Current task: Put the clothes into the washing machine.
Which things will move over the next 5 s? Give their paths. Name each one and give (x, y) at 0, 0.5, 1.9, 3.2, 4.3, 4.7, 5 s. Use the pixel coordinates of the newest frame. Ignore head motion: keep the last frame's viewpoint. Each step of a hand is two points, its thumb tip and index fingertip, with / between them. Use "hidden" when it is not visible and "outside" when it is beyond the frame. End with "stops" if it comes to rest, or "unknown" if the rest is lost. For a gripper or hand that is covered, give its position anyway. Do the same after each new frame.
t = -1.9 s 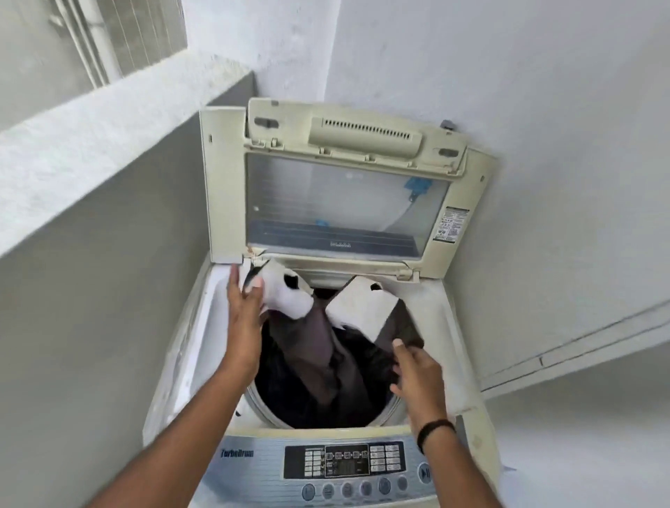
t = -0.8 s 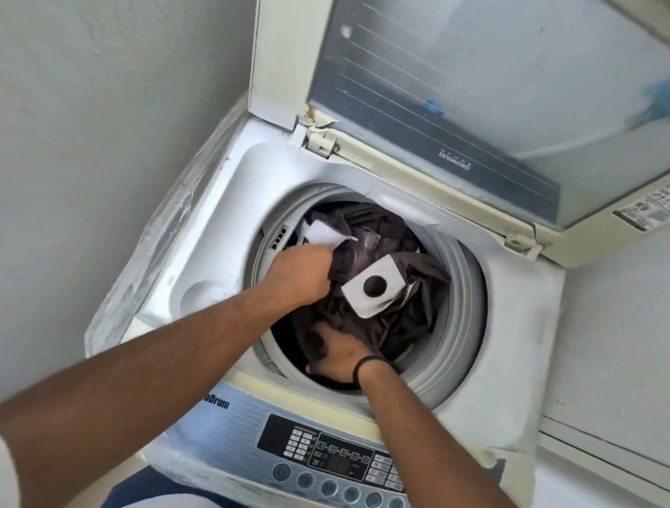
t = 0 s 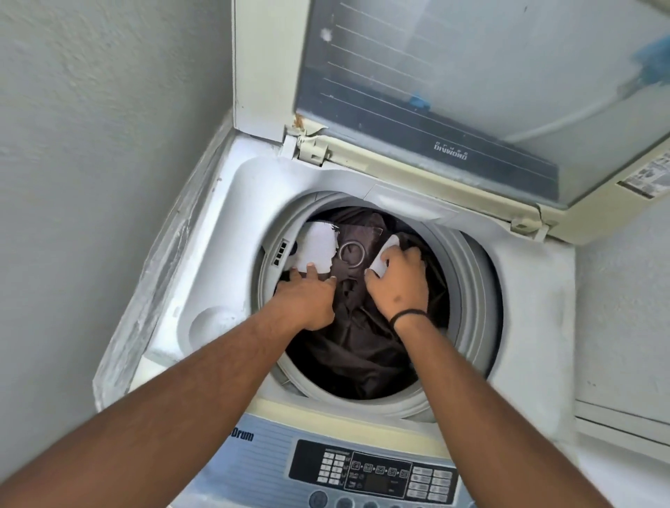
dark brown eyelet curtain with white header: (356, 304) (371, 324) hidden hidden hidden hidden hidden
left hand: (327, 310)/(333, 273) (355, 315)/(344, 285) outside outside outside outside outside
right hand: (366, 271)/(383, 260) (390, 342)/(407, 307) outside outside outside outside outside

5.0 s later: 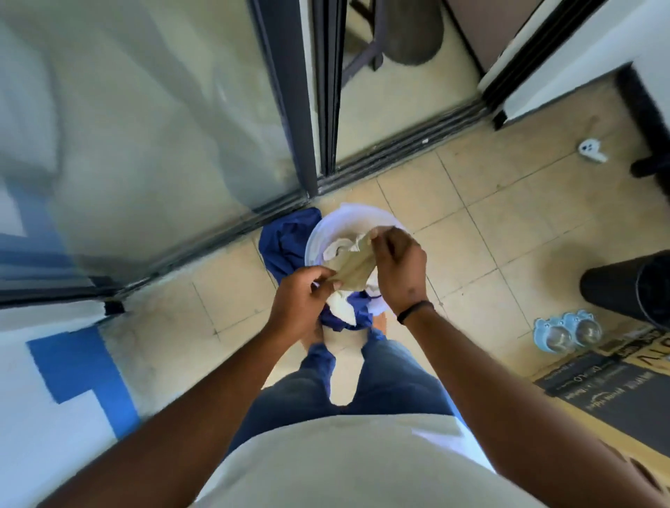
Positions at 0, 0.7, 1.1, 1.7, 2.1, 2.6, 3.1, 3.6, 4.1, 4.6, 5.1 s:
beige buttoned garment: (351, 270) (350, 286) (260, 337) outside outside hidden outside outside outside outside outside
left hand: (336, 283)/(333, 278) (365, 246)/(362, 258) (194, 407)/(185, 407) outside outside unknown
right hand: (377, 235)/(382, 260) (387, 283)/(376, 235) (305, 316)/(300, 312) outside outside unknown

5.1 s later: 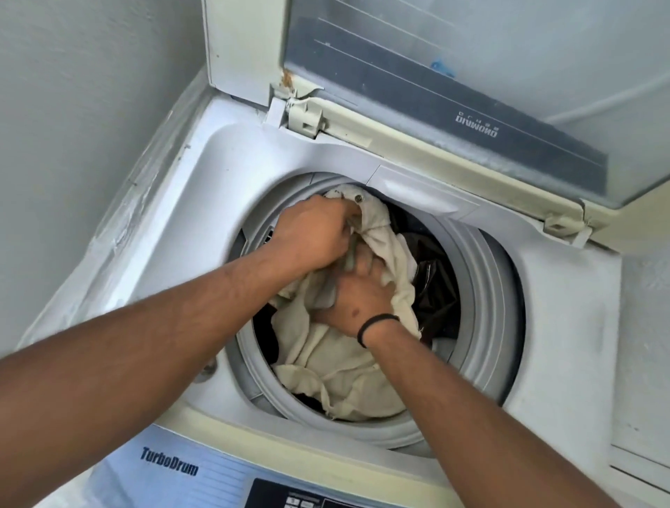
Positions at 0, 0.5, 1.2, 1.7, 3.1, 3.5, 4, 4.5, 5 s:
beige buttoned garment: (340, 335) (340, 336) (347, 328) (357, 307) (356, 325) (356, 325) (356, 325) hidden hidden
left hand: (346, 225)/(363, 212) (360, 226)/(365, 205) (337, 276)/(331, 246) (336, 291)/(363, 265) (344, 438)/(298, 473) (338, 439)/(311, 451) outside outside outside
right hand: (311, 310)/(334, 253) (360, 226)/(365, 209) (348, 293)/(377, 263) (303, 379)/(297, 379) (469, 464)/outside outside/(425, 467) outside outside outside

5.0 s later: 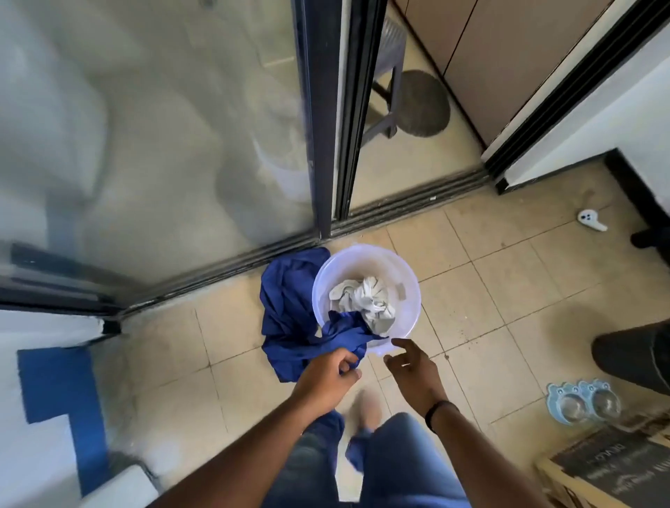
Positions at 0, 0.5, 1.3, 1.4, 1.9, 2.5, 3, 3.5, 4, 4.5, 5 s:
white torn cloth: (368, 300) (368, 300) (359, 298) (358, 301) (357, 304) (354, 309) (350, 290) (350, 293) (346, 292) (348, 311) (368, 304)
left hand: (361, 372)/(358, 364) (356, 315)/(355, 316) (354, 276)/(354, 291) (364, 294)/(356, 301) (343, 297)/(339, 305) (334, 307)/(338, 310) (340, 275)/(332, 279) (346, 309)/(338, 299) (346, 307)/(345, 306) (300, 314)/(311, 305) (301, 288)/(310, 282)
right hand: (389, 360)/(388, 342) (361, 319)/(363, 316) (356, 296)/(360, 299) (349, 306)/(347, 303) (352, 324)/(348, 316) (366, 290)/(362, 293) (347, 293)/(348, 296) (351, 314)/(347, 313) (348, 311)/(350, 292) (388, 298)/(388, 291) (394, 317)/(400, 290)

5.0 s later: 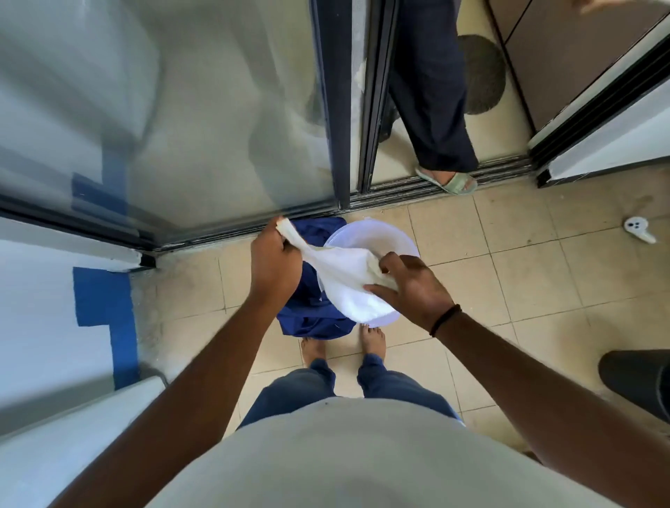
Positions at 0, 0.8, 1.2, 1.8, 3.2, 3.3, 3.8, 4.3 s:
white torn cloth: (345, 274) (291, 278) (150, 408) outside outside outside outside hidden
left hand: (283, 250)/(291, 246) (170, 284)/(159, 287) outside outside outside outside outside unknown
right hand: (369, 290)/(381, 266) (363, 248)/(361, 238) (257, 275)/(284, 261) outside outside outside outside unknown

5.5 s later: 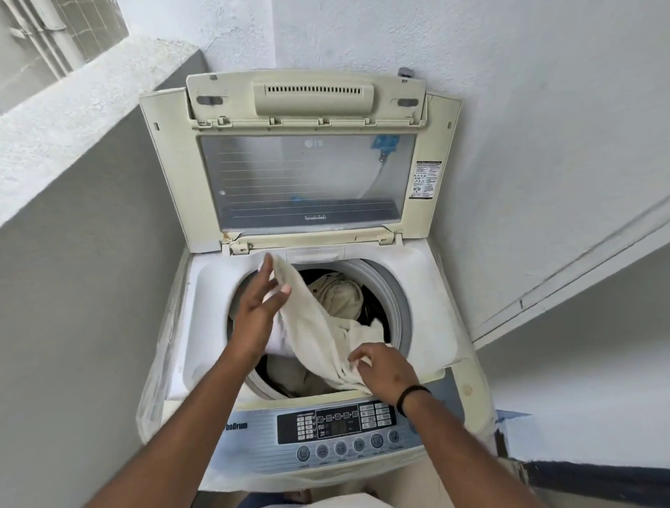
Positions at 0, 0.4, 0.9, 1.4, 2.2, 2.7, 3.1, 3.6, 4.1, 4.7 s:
white torn cloth: (319, 330) (325, 330) (314, 332) (316, 339) (314, 343) (321, 336) (321, 336) (321, 336) hidden hidden
left hand: (290, 288)/(272, 252) (313, 313)/(300, 282) (290, 296)/(279, 299) (292, 297)/(290, 297) (301, 305)/(291, 309) (356, 314)/(346, 303) (368, 353)/(367, 346) outside outside outside
right hand: (360, 362)/(349, 361) (347, 372)/(328, 366) (302, 343)/(305, 347) (293, 330)/(298, 305) (312, 336)/(314, 327) (421, 326)/(418, 322) (492, 413)/(486, 406) outside outside outside

